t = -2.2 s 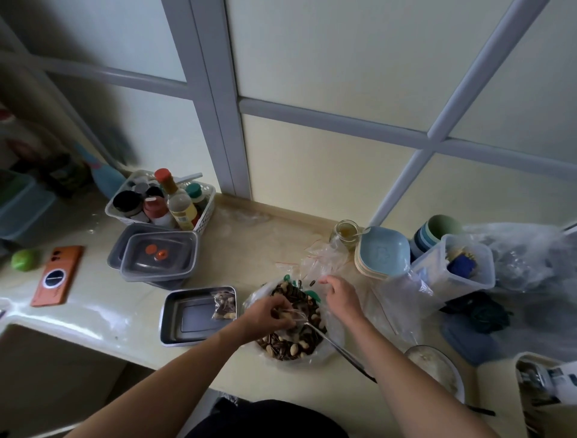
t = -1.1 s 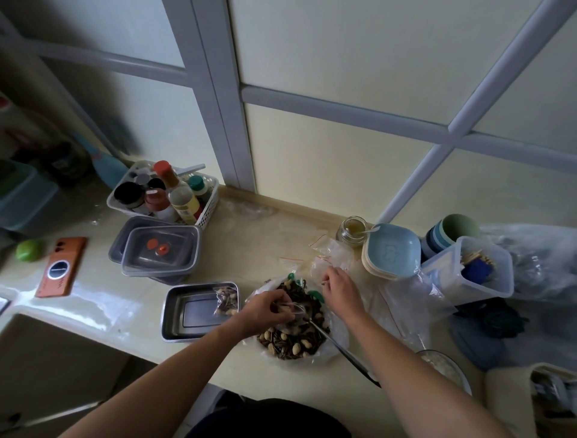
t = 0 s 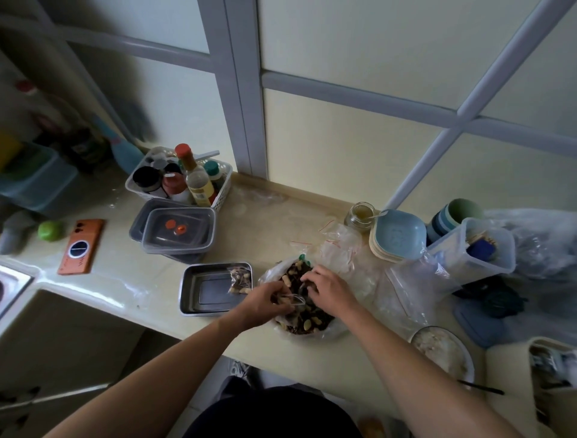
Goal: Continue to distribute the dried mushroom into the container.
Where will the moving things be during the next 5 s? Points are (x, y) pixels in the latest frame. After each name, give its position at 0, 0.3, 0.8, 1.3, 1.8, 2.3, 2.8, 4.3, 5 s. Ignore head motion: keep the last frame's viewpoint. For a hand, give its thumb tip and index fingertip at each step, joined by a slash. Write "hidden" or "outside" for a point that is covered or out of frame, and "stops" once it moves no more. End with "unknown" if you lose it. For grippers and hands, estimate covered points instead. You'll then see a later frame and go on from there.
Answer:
small clear zip bag of dried mushrooms: (288, 305) (291, 306) (303, 309) (309, 313) (311, 313) (311, 314) (312, 315) (307, 324) (305, 322)
left hand: (292, 308)/(289, 300) (294, 308)/(289, 299) (302, 298)/(306, 298) (308, 300)/(312, 301) (310, 298)/(314, 302) (311, 298)/(315, 302) (312, 299)/(317, 304) (311, 305)/(310, 310) (304, 304)/(303, 308)
right hand: (309, 285)/(304, 278) (317, 291)/(307, 289) (317, 297)/(316, 304) (325, 302)/(325, 304) (327, 301)/(323, 305) (327, 300)/(325, 305) (328, 302)/(325, 308) (317, 308)/(316, 312) (316, 306)/(314, 313)

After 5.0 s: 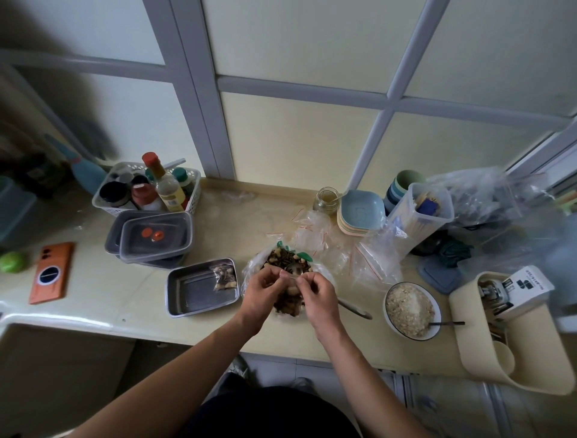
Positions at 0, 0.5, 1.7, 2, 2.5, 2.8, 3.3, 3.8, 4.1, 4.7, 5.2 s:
small clear zip bag of dried mushrooms: (290, 294) (286, 300) (283, 303) (283, 302) (282, 305) (280, 306) (265, 301) (240, 298) (227, 299) (204, 282) (208, 280)
left hand: (287, 278)/(287, 281) (290, 278)/(290, 289) (289, 282)/(288, 291) (285, 279)/(285, 291) (288, 285)/(288, 294) (284, 285)/(285, 296) (263, 279)/(257, 281) (244, 293)/(240, 280) (226, 290)/(227, 290) (209, 288)/(206, 288) (209, 283)/(193, 278)
right hand: (298, 279)/(297, 286) (290, 281)/(295, 292) (291, 285)/(294, 293) (287, 283)/(293, 293) (288, 287)/(291, 296) (290, 290)/(292, 297) (272, 286)/(271, 294) (245, 286)/(245, 281) (222, 319)/(227, 287) (211, 288)/(217, 271) (245, 287)/(241, 285)

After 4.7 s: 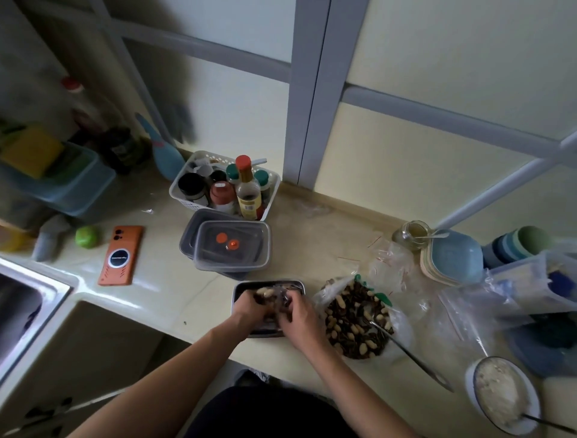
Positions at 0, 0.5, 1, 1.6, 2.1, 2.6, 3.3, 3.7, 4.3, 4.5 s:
small clear zip bag with red seal: hidden hidden hidden hidden (392, 289) (399, 336) (389, 334) (392, 334) (386, 338) (385, 341)
left hand: (275, 310)/(270, 307) (275, 304)/(258, 293) (278, 304)/(259, 292) (331, 314)/(335, 308) (355, 331)/(363, 322) (389, 330)/(383, 306) (380, 339)/(381, 317) (376, 338)/(396, 310) (404, 358)/(379, 329) (403, 357)/(376, 332)
right hand: (280, 313)/(286, 294) (315, 321)/(311, 317) (378, 304)/(368, 299) (391, 303)/(379, 289) (398, 304)/(385, 286) (418, 330)/(406, 339) (397, 336)/(397, 325) (393, 331)/(395, 334) (393, 330)/(394, 332) (395, 336)/(390, 345)

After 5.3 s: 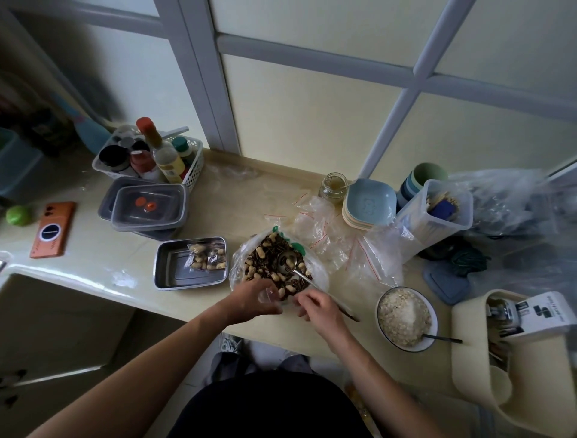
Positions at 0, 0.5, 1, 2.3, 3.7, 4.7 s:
small clear zip bag with red seal: (269, 297) (248, 275) (244, 262) (272, 270) (282, 258) (282, 252)
long metal spoon: (320, 290) (318, 284) (294, 258) (327, 252) (310, 243) (304, 251)
left hand: (282, 311)/(275, 300) (266, 282)/(254, 271) (256, 263)/(248, 261) (283, 273)/(271, 255) (294, 256)/(280, 249) (292, 259)/(287, 250)
right hand: (297, 295)/(292, 299) (338, 290)/(333, 288) (295, 250)/(295, 256) (345, 246)/(329, 250) (320, 242)/(312, 238) (308, 250)/(302, 240)

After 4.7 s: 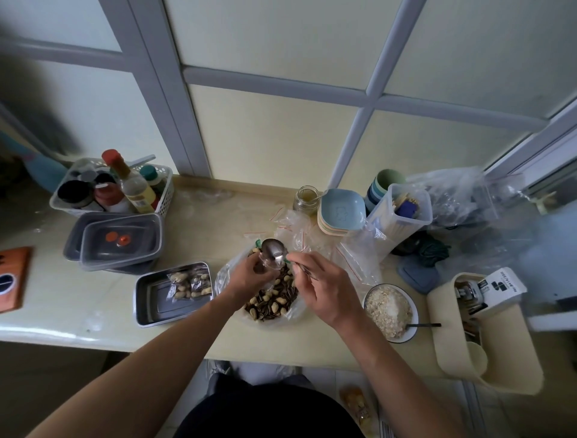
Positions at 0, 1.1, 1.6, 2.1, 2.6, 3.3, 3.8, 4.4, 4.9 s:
small clear zip bag with red seal: (269, 268) (253, 284) (251, 286) (256, 285) (270, 278) (270, 265) (268, 264) (260, 289) (250, 294)
long metal spoon: (296, 263) (290, 263) (281, 274) (308, 277) (308, 266) (301, 264) (295, 262) (295, 267) (265, 275)
left hand: (279, 273)/(273, 265) (259, 285)/(258, 282) (258, 288)/(256, 283) (263, 287)/(260, 283) (279, 277)/(272, 278) (282, 270)/(281, 265) (278, 268)/(274, 260) (267, 294)/(265, 290) (254, 298)/(258, 290)
right hand: (299, 262)/(291, 253) (297, 259)/(294, 265) (285, 275)/(280, 277) (322, 274)/(310, 276) (323, 265)/(311, 266) (309, 275)/(301, 262) (304, 276)/(296, 264) (304, 261)/(297, 267) (267, 281)/(265, 276)

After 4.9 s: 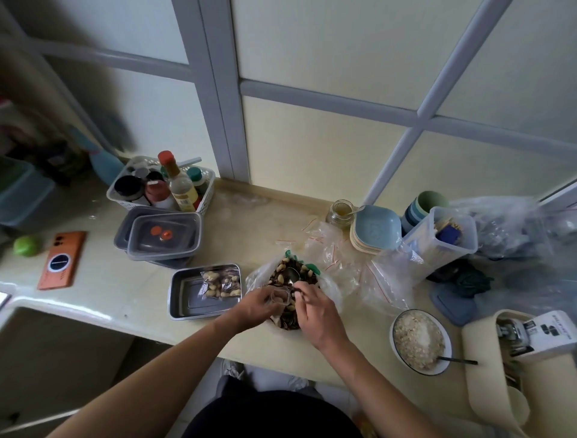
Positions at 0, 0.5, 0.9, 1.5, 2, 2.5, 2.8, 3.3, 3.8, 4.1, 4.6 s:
small clear zip bag with red seal: (278, 302) (278, 304) (281, 300) (295, 287) (293, 286) (291, 288) (291, 288) (281, 294) (287, 300) (289, 300) (296, 301)
long metal spoon: (296, 285) (302, 286) (325, 288) (332, 285) (320, 291) (318, 293) (346, 283) (324, 304) (298, 281) stops
left hand: (282, 307)/(286, 299) (284, 308)/(286, 303) (285, 305)/(287, 298) (302, 289)/(299, 287) (302, 290)/(300, 285) (300, 292)/(300, 281) (297, 296)/(295, 285) (292, 301)/(288, 291) (296, 306)/(293, 300) (300, 312)/(297, 296) (308, 309)/(306, 296)
right hand: (298, 292)/(295, 286) (311, 286)/(302, 282) (340, 289)/(330, 287) (342, 292)/(332, 281) (326, 304)/(317, 289) (323, 307)/(314, 292) (362, 288)/(350, 283) (331, 316)/(327, 323) (297, 302)/(295, 298) (301, 301)/(302, 302) (311, 299)/(309, 300)

